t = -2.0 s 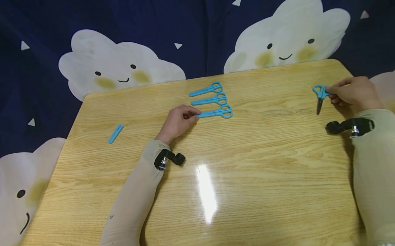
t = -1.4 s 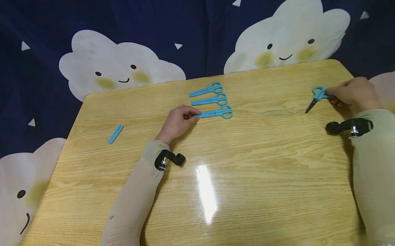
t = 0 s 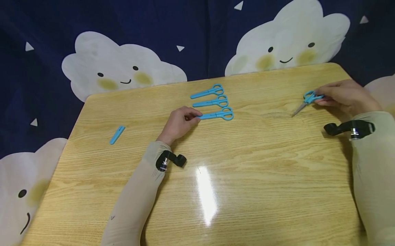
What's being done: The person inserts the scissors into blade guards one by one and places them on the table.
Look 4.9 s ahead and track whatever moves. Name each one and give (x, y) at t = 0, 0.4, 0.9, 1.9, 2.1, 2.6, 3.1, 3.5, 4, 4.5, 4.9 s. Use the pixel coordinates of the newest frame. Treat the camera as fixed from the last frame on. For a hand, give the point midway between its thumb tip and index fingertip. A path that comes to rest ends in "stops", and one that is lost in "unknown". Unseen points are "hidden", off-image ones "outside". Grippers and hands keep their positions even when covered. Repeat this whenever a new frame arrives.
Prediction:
blue-handled scissors: (307, 102) (305, 101) (301, 99) (296, 97) (294, 97) (286, 96) (279, 94) (273, 95) (266, 96) (259, 99) (254, 100)
right hand: (316, 91) (312, 92) (310, 89) (306, 86) (304, 86) (297, 85) (289, 84) (283, 85) (277, 87) (270, 88) (264, 90)

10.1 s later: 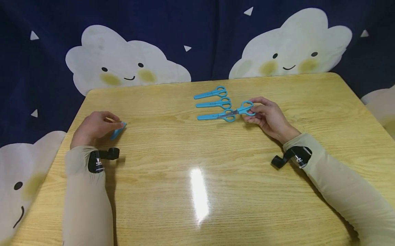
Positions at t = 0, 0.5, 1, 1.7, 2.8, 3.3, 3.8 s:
blue blade guard: (118, 131) (118, 131) (120, 129) (150, 119) (172, 116) (182, 118) (186, 119)
left hand: (125, 123) (124, 128) (127, 127) (155, 115) (172, 115) (178, 118) (183, 119)

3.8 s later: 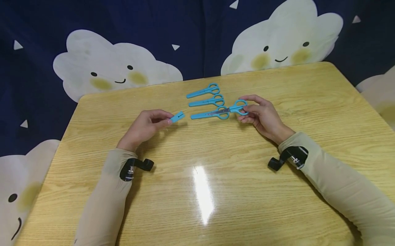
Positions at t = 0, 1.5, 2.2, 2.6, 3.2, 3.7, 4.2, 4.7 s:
blue blade guard: (176, 119) (184, 120) (192, 119) (194, 119) (196, 119) (198, 119) (201, 119) (206, 118)
left hand: (175, 120) (179, 117) (186, 120) (188, 119) (191, 119) (193, 119) (195, 119) (200, 118)

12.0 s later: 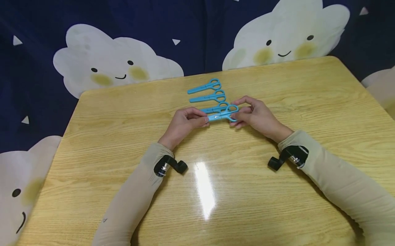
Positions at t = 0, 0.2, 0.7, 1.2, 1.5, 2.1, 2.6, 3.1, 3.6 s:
blue-handled scissors: (222, 115) (221, 117) (220, 121) (220, 125) stops
blue blade guard: (212, 118) (210, 120) (206, 121) (206, 125) (206, 126) stops
left hand: (209, 118) (210, 120) (210, 123) (209, 127) (209, 128) (209, 129) (209, 130) (209, 129) (206, 125)
right hand: (233, 110) (232, 111) (232, 117) (231, 121) stops

